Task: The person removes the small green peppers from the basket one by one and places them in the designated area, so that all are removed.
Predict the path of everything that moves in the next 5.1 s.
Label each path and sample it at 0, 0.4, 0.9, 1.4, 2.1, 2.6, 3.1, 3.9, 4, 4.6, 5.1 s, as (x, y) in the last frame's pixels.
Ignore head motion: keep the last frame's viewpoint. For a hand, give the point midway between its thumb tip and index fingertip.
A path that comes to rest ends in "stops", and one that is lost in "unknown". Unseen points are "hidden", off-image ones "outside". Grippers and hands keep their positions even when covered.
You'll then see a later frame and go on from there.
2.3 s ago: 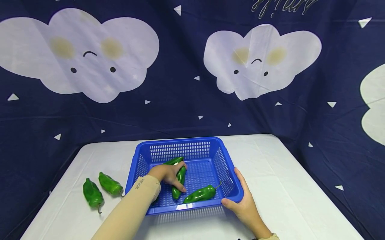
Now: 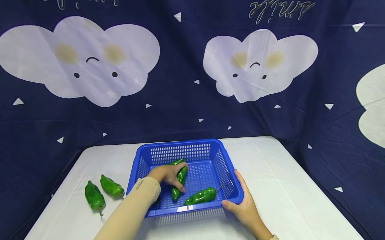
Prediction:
small green pepper: (179, 183) (184, 177) (179, 163) (153, 159) (111, 168) (104, 183) (109, 194) (105, 208) stops
left hand: (187, 181) (192, 174) (186, 159) (161, 154) (118, 161) (110, 176) (116, 186) (118, 180) (118, 176) (150, 159) (184, 168)

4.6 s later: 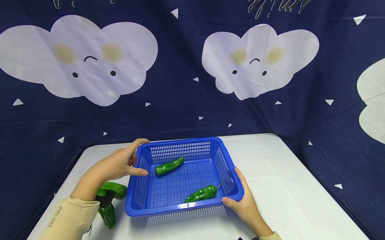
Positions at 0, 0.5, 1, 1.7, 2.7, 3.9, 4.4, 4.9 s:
small green pepper: (202, 194) (202, 194) (202, 194) (202, 194) (204, 194) (197, 180) stops
left hand: (149, 158) (184, 166) (201, 182) (205, 196) (206, 197) (201, 176) stops

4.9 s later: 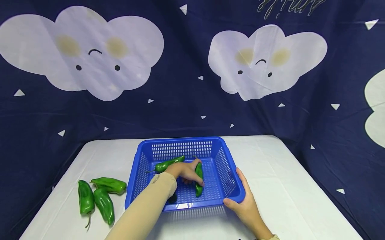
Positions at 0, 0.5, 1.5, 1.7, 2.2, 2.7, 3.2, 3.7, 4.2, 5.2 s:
small green pepper: (199, 179) (200, 179) (199, 179) (199, 179) (199, 179) (199, 179) (199, 179) (199, 179) (199, 179) (201, 170)
left hand: (203, 174) (205, 176) (204, 176) (204, 176) (204, 176) (204, 176) (204, 176) (204, 175) (204, 176) (208, 166)

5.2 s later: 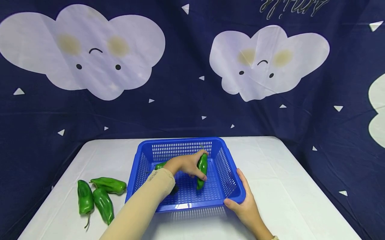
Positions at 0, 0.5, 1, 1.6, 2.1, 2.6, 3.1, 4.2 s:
small green pepper: (202, 171) (189, 157) (146, 160) (117, 175) (118, 196) (125, 207) (123, 219) (123, 219)
left hand: (208, 167) (195, 152) (151, 153) (123, 167) (123, 188) (127, 194) (135, 161) (170, 159)

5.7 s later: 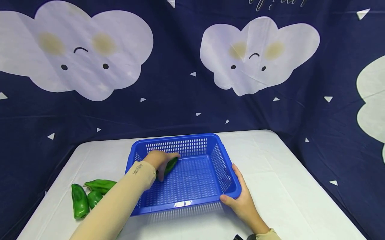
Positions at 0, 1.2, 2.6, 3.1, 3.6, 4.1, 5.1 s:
left hand: (171, 168) (180, 170) (179, 169) stops

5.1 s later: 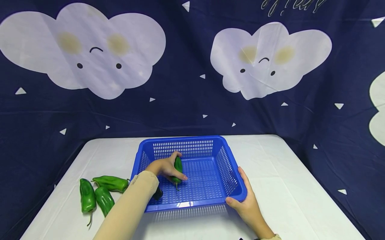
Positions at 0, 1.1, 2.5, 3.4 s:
small green pepper: (177, 170) (164, 154) (115, 162) hidden
left hand: (185, 168) (172, 150) (122, 155) unknown

